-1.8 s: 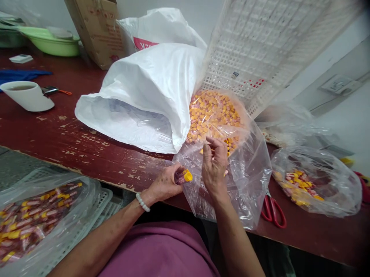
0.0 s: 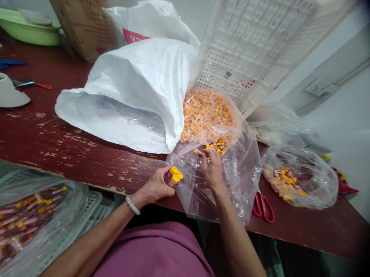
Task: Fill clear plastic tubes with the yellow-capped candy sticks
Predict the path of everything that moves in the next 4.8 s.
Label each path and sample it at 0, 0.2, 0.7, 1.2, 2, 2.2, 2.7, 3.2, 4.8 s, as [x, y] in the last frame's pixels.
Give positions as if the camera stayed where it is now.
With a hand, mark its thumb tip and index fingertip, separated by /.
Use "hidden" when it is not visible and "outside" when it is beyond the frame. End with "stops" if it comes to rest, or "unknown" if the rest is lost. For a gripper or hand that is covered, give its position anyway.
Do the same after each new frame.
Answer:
bunch of clear tubes with yellow caps: [173, 176] [171, 170] [178, 177] [181, 179] [161, 178] [156, 181] [131, 184] [108, 186] hidden
yellow-capped pink candy stick: hidden [213, 158] [182, 167] hidden hidden hidden hidden hidden hidden
left hand: [174, 190]/[178, 181] [173, 185]/[176, 175] [176, 184]/[180, 178] [178, 184]/[182, 180] [171, 190]/[172, 184] [163, 190]/[163, 184] [141, 190]/[140, 180] [114, 193]/[116, 183] unknown
right hand: [203, 156]/[201, 152] [210, 158]/[211, 158] [191, 171]/[189, 168] [189, 170]/[184, 167] [158, 196]/[161, 166] [152, 192]/[150, 170] [129, 199]/[129, 166] [110, 202]/[100, 177] [93, 188]/[89, 179]

